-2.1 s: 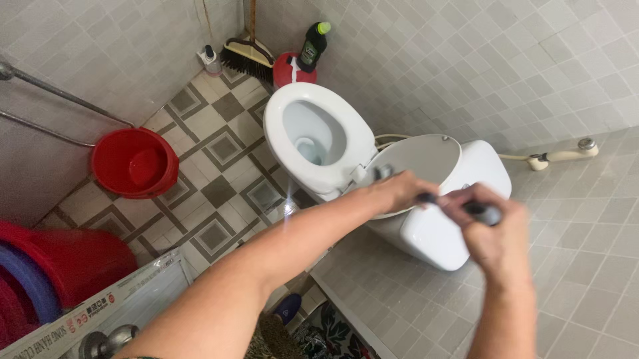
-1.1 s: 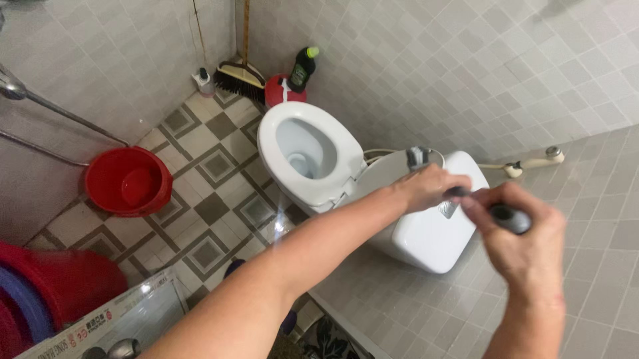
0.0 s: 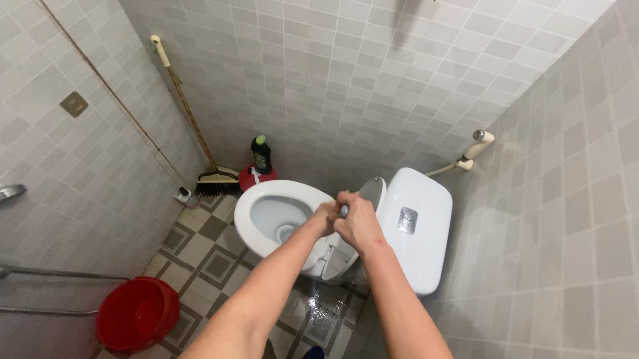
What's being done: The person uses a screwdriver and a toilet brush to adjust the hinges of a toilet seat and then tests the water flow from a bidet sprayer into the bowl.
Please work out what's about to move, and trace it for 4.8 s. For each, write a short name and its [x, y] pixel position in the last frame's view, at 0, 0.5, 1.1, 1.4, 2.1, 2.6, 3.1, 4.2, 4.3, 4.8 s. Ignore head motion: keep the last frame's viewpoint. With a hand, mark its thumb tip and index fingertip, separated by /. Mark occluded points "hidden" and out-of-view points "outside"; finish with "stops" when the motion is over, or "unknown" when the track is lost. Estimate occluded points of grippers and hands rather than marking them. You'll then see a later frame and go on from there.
grey long-handled toilet brush: [342, 206] [336, 212] [344, 212] [345, 207] [353, 226] [360, 229] [374, 214] [385, 205] [392, 193] [375, 224]
left hand: [348, 218]/[347, 205] [341, 229]/[350, 212] [348, 231]/[357, 211] [353, 220]/[363, 213] [365, 236]/[367, 223] [375, 237]/[378, 224] [388, 220]/[389, 213] [394, 214]/[397, 209] [401, 201]/[402, 192] [385, 233]/[386, 223]
right hand: [335, 214]/[338, 208] [329, 215]/[331, 211] [330, 216]/[338, 214] [341, 212]/[346, 208] [358, 213]/[362, 215] [366, 215]/[372, 218] [385, 204]/[391, 204] [397, 196]/[401, 197] [406, 187]/[411, 189] [386, 210]/[391, 211]

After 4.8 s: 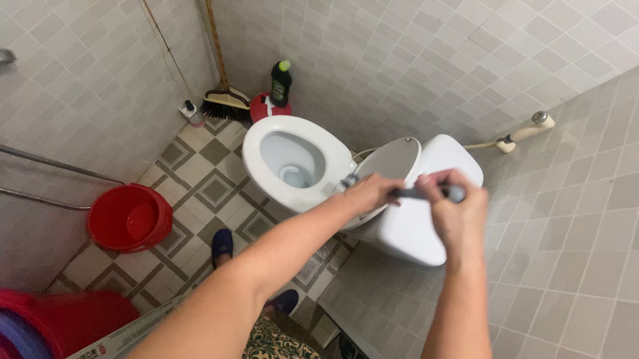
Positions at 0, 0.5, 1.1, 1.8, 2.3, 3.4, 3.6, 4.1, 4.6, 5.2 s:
grey long-handled toilet brush: [395, 191] [397, 189] [392, 162] [377, 160] [418, 146] [402, 183] [429, 156] [398, 195] [409, 169] [394, 148]
left hand: [400, 205]/[404, 193] [402, 208]/[408, 195] [393, 177]/[400, 174] [377, 176]/[384, 173] [420, 163]/[422, 159] [402, 203]/[411, 190] [424, 175]/[432, 163] [394, 208]/[407, 193] [407, 179]/[412, 175] [396, 170]/[404, 153]
right hand: [421, 177]/[425, 181] [430, 170]/[433, 174] [404, 152]/[411, 158] [380, 151]/[385, 156] [440, 135]/[445, 145] [438, 162]/[444, 170] [464, 127]/[471, 134] [420, 181]/[423, 186] [409, 175]/[418, 178] [390, 152]/[399, 152]

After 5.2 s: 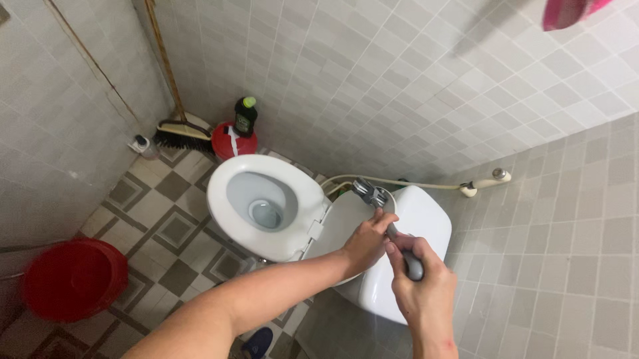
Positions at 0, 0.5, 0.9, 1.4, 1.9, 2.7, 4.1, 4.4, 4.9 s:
grey long-handled toilet brush: [387, 224] [357, 218] [408, 203] [411, 206] [426, 224] [425, 279] [374, 239] [347, 269] [372, 250]
left hand: [387, 237]/[395, 220] [361, 230]/[364, 212] [423, 219]/[414, 209] [426, 224]/[422, 213] [432, 243]/[437, 229] [427, 280]/[422, 267] [369, 239]/[372, 226] [350, 272]/[346, 260] [367, 252]/[372, 238]
right hand: [389, 246]/[397, 244] [354, 224]/[360, 222] [429, 205]/[440, 206] [438, 212]/[449, 213] [473, 226]/[485, 229] [490, 297]/[498, 296] [386, 260]/[390, 261] [368, 276]/[372, 278] [391, 269]/[395, 271]

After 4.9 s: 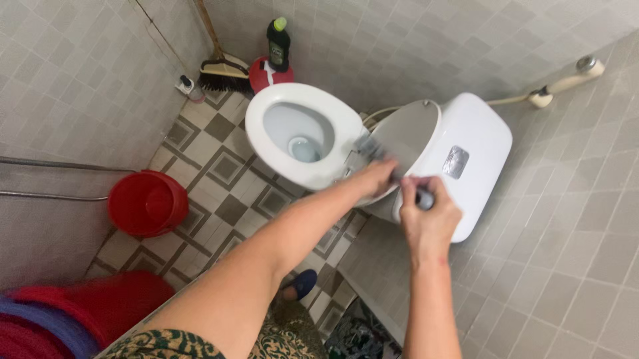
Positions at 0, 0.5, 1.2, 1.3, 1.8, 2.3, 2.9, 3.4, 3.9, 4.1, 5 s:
grey long-handled toilet brush: [393, 174] [438, 151] [437, 150] [416, 169] [450, 146] [416, 176] [421, 185] [440, 179] [428, 173] [400, 192] [369, 156]
left hand: [392, 184]/[397, 169] [439, 161]/[442, 139] [441, 162]/[443, 138] [422, 177]/[421, 160] [452, 160]/[457, 135] [426, 186]/[421, 174] [436, 208]/[435, 190] [450, 201]/[445, 184] [426, 183]/[435, 161] [409, 204]/[410, 180] [347, 180]/[370, 170]
right hand: [408, 179]/[413, 182] [462, 169]/[469, 174] [458, 161]/[467, 168] [441, 172]/[450, 177] [483, 155]/[490, 168] [443, 176]/[457, 177] [478, 177]/[494, 179] [507, 183]/[521, 185] [442, 196]/[451, 196] [422, 204]/[428, 206] [352, 182]/[359, 184]

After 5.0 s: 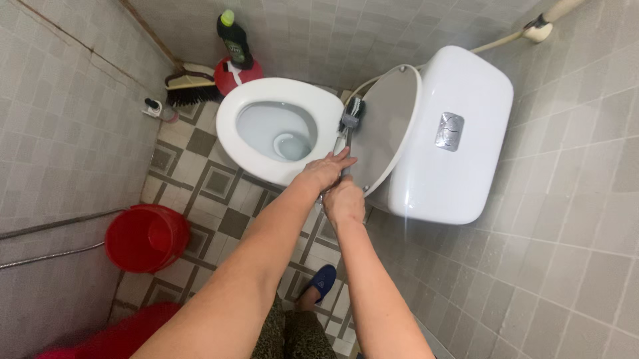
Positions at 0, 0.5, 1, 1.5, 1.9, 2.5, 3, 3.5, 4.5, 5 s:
grey long-handled toilet brush: [347, 148] [346, 156] [340, 170] [332, 183] [327, 192] [312, 199] [301, 198] [292, 203] [291, 205] [293, 214]
left hand: [331, 177]/[354, 160] [341, 187]/[354, 172] [336, 202]/[345, 189] [323, 204]/[343, 186] [317, 215]/[339, 196] [303, 227]/[306, 216] [269, 243]/[274, 233] [263, 244]/[271, 241] [267, 241]/[273, 239] [268, 257]/[269, 244]
right hand: [332, 183]/[341, 182] [327, 198]/[336, 194] [323, 226]/[341, 200] [332, 215]/[338, 210] [311, 240]/[326, 217] [291, 240]/[307, 221] [288, 208]/[291, 215] [282, 208]/[284, 218] [284, 207]/[284, 218] [282, 218]/[287, 221]

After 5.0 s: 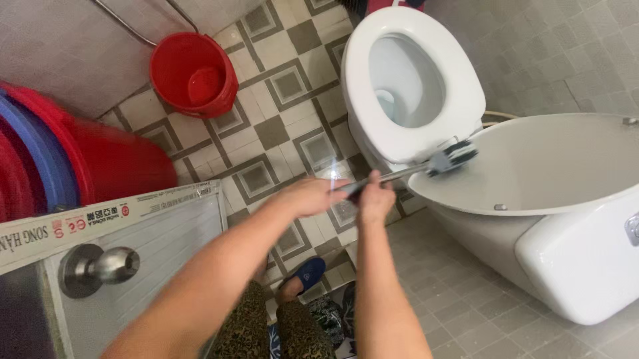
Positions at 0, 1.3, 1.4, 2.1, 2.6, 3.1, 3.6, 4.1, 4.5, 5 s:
grey long-handled toilet brush: [394, 177] [380, 165] [392, 170] [382, 170] [366, 146] [414, 168] [447, 146] [404, 76] [461, 137] [471, 158]
left hand: [348, 193]/[348, 183] [328, 212]/[328, 207] [340, 216]/[341, 204] [326, 209]/[331, 192] [306, 188]/[309, 171] [350, 207]/[355, 195] [398, 174]/[421, 156] [408, 119]/[416, 106] [440, 156]/[455, 148] [438, 174]/[473, 170]
right hand: [376, 171]/[370, 178] [338, 189]/[356, 184] [352, 193]/[382, 182] [338, 189]/[366, 182] [318, 169]/[349, 158] [363, 191]/[396, 184] [424, 166]/[440, 163] [388, 128]/[396, 118] [439, 158]/[453, 156] [448, 179]/[451, 170]

